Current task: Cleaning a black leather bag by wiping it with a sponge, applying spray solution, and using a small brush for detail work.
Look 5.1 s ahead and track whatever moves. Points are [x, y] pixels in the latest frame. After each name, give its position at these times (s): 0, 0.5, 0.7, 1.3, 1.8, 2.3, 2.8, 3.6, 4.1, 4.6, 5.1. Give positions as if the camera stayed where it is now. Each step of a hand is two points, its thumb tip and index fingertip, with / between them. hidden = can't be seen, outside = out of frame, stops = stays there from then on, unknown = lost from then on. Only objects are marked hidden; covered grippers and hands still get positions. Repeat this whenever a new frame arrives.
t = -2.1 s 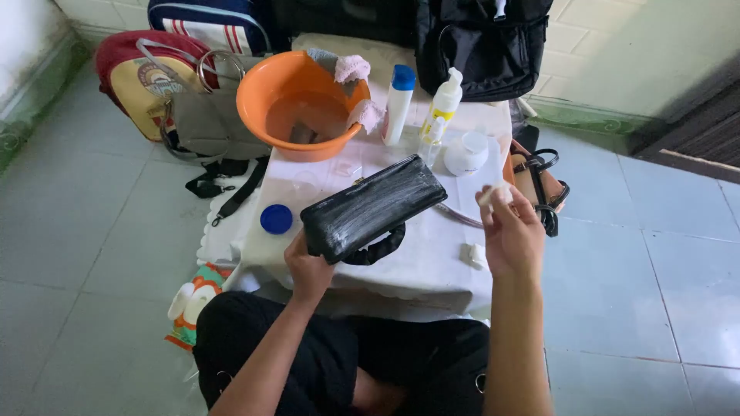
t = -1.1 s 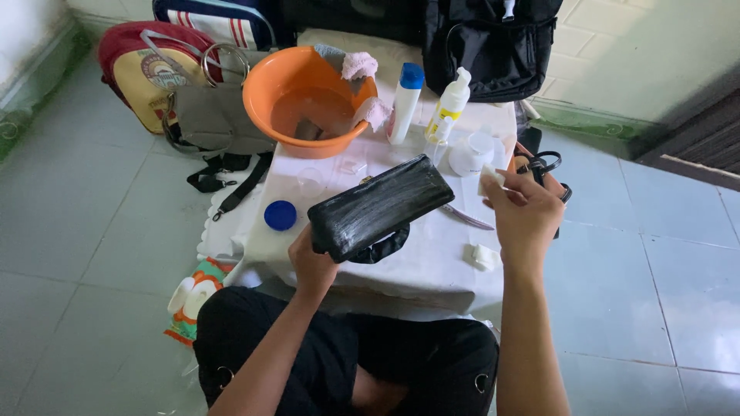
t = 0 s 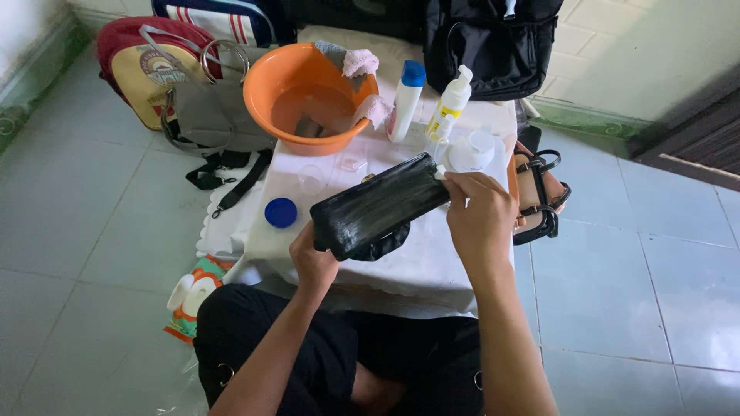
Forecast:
small white sponge pad: [441, 172] [414, 185] [398, 194] [339, 229] [400, 227] [467, 229] [467, 217] [471, 218] [478, 193] [442, 165] [431, 170]
right hand: [452, 181]/[446, 172] [425, 191]/[418, 189] [408, 200]/[401, 197] [347, 239]/[340, 234] [410, 240]/[403, 214] [470, 234]/[474, 218] [469, 223]/[471, 201] [471, 225]/[479, 210] [470, 194]/[491, 187] [446, 165]/[447, 157] [435, 170]/[435, 175]

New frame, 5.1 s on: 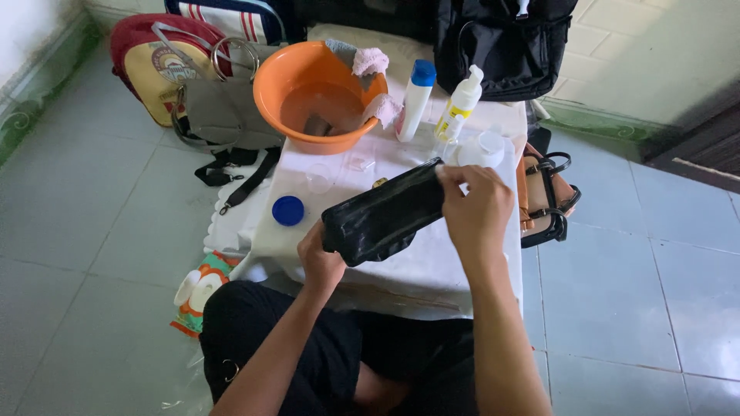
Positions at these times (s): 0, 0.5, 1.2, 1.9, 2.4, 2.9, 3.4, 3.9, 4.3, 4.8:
black leather handbag: [392, 210] [391, 206] [391, 208] [392, 205] [390, 204] [393, 207] [383, 213] [378, 218] stops
small white sponge pad: [441, 170] [379, 200] [504, 190] [478, 213] [465, 225] [432, 236] [432, 236] hidden hidden hidden
pink and grey cloth: [320, 122] [320, 122] [320, 122] [320, 122] [320, 122] [320, 122] [320, 122] [307, 123] [325, 100] [328, 92]
right hand: [444, 170]/[444, 175] [382, 204]/[383, 207] [500, 195]/[507, 175] [473, 209]/[469, 226] [458, 234]/[457, 220] [492, 137]/[494, 130] [329, 120]/[324, 103] [308, 132]/[313, 136] [330, 81]/[337, 75] [316, 87]/[317, 95]

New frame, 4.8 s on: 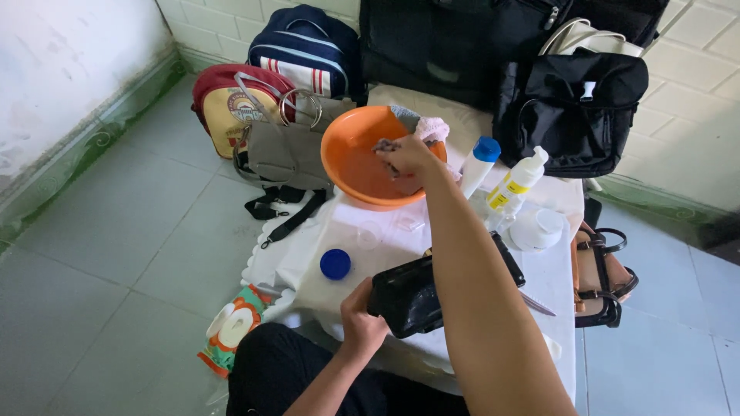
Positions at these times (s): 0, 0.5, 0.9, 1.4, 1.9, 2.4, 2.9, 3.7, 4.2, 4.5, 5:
black leather handbag: [423, 292] [413, 293] [411, 293] [409, 294] [402, 297] [397, 298] [409, 295] [394, 298] [485, 268] [412, 291] [441, 279]
pink and grey cloth: [390, 156] [390, 162] [391, 159] [380, 153] [375, 159] [378, 156] [382, 152] hidden hidden [388, 136] [561, 213]
right hand: [379, 151]/[378, 156] [386, 148]/[384, 133] [392, 128]/[388, 138] [377, 141]/[384, 144] [376, 119]/[381, 142] [386, 122]/[383, 133] [375, 129]/[372, 137] [381, 111]/[396, 127] [390, 125]/[385, 128] [370, 120]/[384, 127] [569, 190]/[581, 200]

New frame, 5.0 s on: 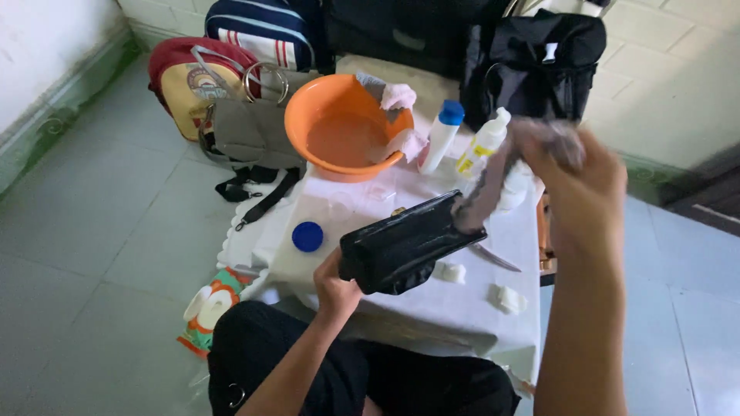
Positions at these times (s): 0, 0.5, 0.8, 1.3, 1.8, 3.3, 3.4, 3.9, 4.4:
black leather handbag: [410, 242] [411, 241] [411, 240] [409, 240] [411, 241] [423, 238] [419, 239] [413, 236] [394, 233]
pink and grey cloth: [515, 162] [558, 232] [547, 222] [521, 228] [528, 224] [405, 241] [391, 246] [352, 258] [419, 263]
right hand: [521, 139]/[533, 148] [615, 215]/[604, 220] [579, 216]/[583, 199] [517, 236]/[544, 209] [557, 224]/[564, 201] [408, 264]/[397, 246] [395, 270]/[383, 251] [365, 282]/[357, 262] [450, 262]/[431, 237]

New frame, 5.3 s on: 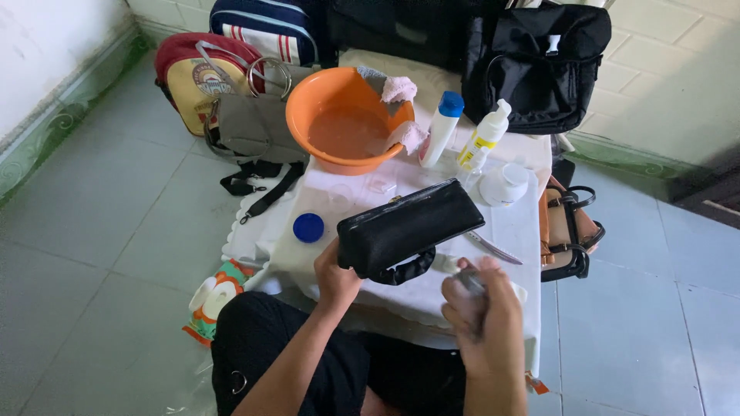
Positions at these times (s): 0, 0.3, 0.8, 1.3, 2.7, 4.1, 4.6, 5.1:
black leather handbag: [409, 228] [408, 227] [414, 222] [392, 231] [409, 232] [391, 231] [406, 227] [410, 226]
pink and grey cloth: [467, 289] [421, 259] [344, 244] [392, 212] [475, 186] [393, 215] [485, 211] [335, 279]
right hand: [483, 258]/[473, 280] [420, 264]/[427, 223] [357, 247]/[346, 234] [400, 218]/[400, 211] [470, 189]/[473, 172] [397, 219]/[387, 205] [487, 217]/[482, 202] [339, 282]/[328, 265]

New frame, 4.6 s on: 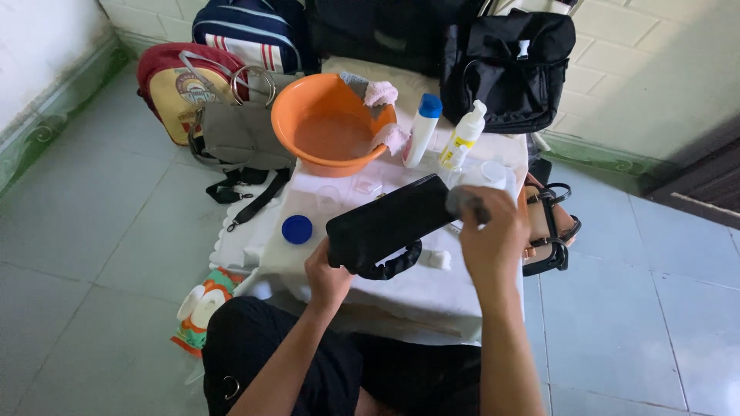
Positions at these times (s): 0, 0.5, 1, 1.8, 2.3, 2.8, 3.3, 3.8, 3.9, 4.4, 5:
pink and grey cloth: [465, 203] [324, 271] [465, 196] [461, 249] [495, 206] [473, 203] [531, 207] [466, 193] [453, 193] [370, 209] [449, 186]
right hand: [467, 209]/[461, 194] [328, 275]/[317, 258] [472, 202]/[465, 186] [437, 273]/[458, 241] [501, 201]/[497, 189] [452, 225]/[465, 203] [551, 192]/[542, 189] [464, 202]/[492, 169] [445, 202]/[457, 183] [374, 229]/[359, 221] [453, 196]/[452, 186]

